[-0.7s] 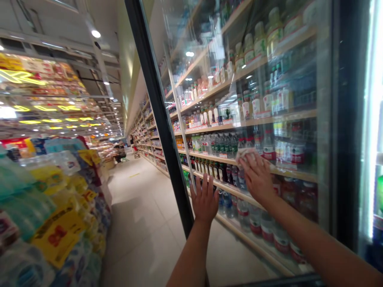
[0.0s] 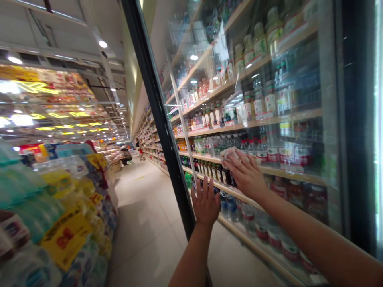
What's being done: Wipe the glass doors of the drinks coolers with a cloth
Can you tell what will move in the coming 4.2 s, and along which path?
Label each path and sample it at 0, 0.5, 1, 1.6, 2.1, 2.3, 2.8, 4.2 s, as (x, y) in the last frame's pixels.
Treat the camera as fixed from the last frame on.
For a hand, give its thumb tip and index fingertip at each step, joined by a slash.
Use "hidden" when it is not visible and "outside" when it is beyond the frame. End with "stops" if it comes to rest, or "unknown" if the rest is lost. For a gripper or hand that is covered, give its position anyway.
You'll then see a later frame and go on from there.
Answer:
crumpled whitish cloth: (230, 157) (227, 145) (211, 173) (201, 169) (193, 175) (202, 186) (215, 170) (193, 146)
left hand: (216, 192)/(211, 179) (215, 193)/(211, 180) (219, 188)/(215, 173) (215, 180)/(207, 165) (206, 187)/(200, 174) (210, 193)/(207, 179) (220, 181)/(224, 167) (208, 162)/(204, 145)
right hand: (237, 167)/(227, 157) (225, 166)/(215, 154) (232, 177)/(229, 158) (261, 192)/(260, 177) (258, 156)/(267, 139) (257, 158)/(265, 141) (256, 158)/(261, 142) (260, 160)/(264, 142)

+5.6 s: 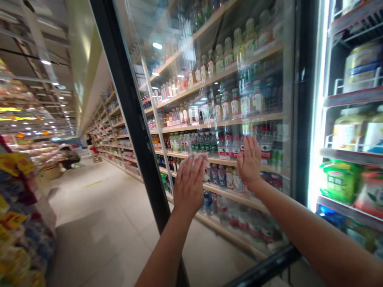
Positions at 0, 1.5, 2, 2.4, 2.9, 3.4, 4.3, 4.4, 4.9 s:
crumpled whitish cloth: (194, 165) (203, 180) (193, 171) (193, 173) (191, 164) (201, 170) (215, 176) (214, 178) (216, 167)
left hand: (197, 176)/(205, 159) (199, 192)/(206, 175) (196, 186)/(199, 169) (197, 189)/(201, 173) (196, 181)/(195, 164) (203, 184)/(209, 167) (206, 191)/(199, 179) (205, 198)/(197, 186) (201, 198)/(194, 186)
right hand: (240, 155)/(246, 138) (241, 154)/(246, 137) (241, 154)/(246, 137) (241, 154)/(246, 137) (242, 154)/(246, 137) (242, 154)/(245, 137) (212, 193)/(208, 175) (211, 190)/(207, 174) (217, 178)/(211, 162)

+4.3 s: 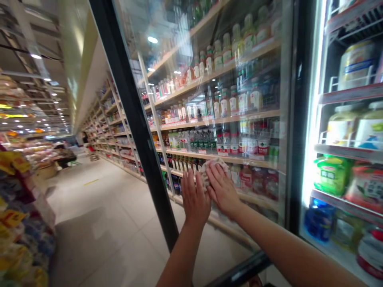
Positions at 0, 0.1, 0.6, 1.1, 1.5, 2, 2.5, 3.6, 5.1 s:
crumpled whitish cloth: (214, 171) (213, 173) (215, 163) (232, 147) (247, 155) (255, 156) (272, 163) (248, 148) (231, 147)
left hand: (205, 186)/(199, 174) (204, 193)/(196, 181) (200, 193)/(194, 181) unknown
right hand: (210, 188)/(207, 170) (210, 185)/(206, 170) (216, 173)/(209, 158) (231, 164)/(227, 148) (243, 169)/(241, 153) (251, 167)/(251, 151) (266, 165)/(271, 151) (244, 156)/(242, 140) (229, 159)/(224, 145)

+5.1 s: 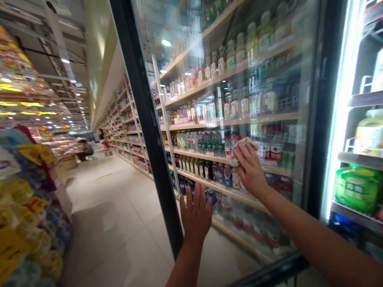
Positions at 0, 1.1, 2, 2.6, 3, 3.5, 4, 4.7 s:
crumpled whitish cloth: (244, 151) (294, 174) (248, 189) (230, 206) (227, 205) (237, 204) (261, 190) (288, 190)
right hand: (241, 163)/(236, 148) (285, 176)/(290, 162) (245, 202)/(238, 189) (232, 223)/(217, 216) (227, 222)/(214, 216) (239, 215)/(225, 207) (257, 203)/(252, 190) (282, 194)/(285, 180)

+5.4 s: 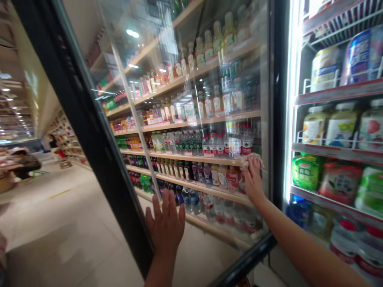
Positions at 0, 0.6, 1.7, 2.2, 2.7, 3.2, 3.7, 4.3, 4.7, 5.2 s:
crumpled whitish cloth: (254, 163) (214, 167) (158, 155) (196, 159) (225, 142) (255, 145) (265, 149) (216, 137) (177, 148) (153, 186)
right hand: (247, 166)/(250, 153) (214, 181)/(205, 169) (156, 181)/(140, 176) (195, 171)/(182, 161) (223, 158)/(216, 143) (250, 154)/(249, 140) (258, 151)/(260, 139) (213, 152)/(203, 136) (177, 167)/(159, 154) (168, 197)/(155, 177)

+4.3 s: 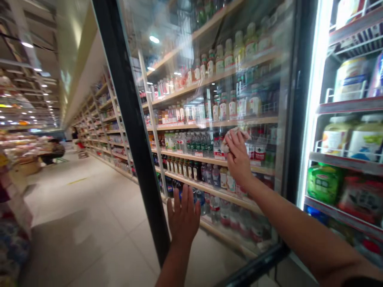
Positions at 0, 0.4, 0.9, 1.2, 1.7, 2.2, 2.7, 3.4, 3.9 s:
crumpled whitish cloth: (236, 138) (201, 145) (181, 176) (183, 182) (183, 160) (181, 149) (190, 139) (181, 152) (135, 202)
left hand: (196, 200)/(190, 188) (196, 201)/(191, 188) (204, 201)/(194, 181) (198, 182)/(193, 167) (191, 164)/(185, 146) (194, 159)/(189, 138) (199, 154)/(205, 136) (186, 164)/(194, 150) (143, 202)/(127, 185)
right hand: (232, 153)/(225, 136) (199, 162)/(185, 149) (191, 188)/(184, 168) (231, 174)/(230, 160) (234, 181)/(233, 168) (233, 164)/(240, 149) (234, 166)/(239, 151) (232, 165)/(236, 151) (229, 170)/(240, 155)

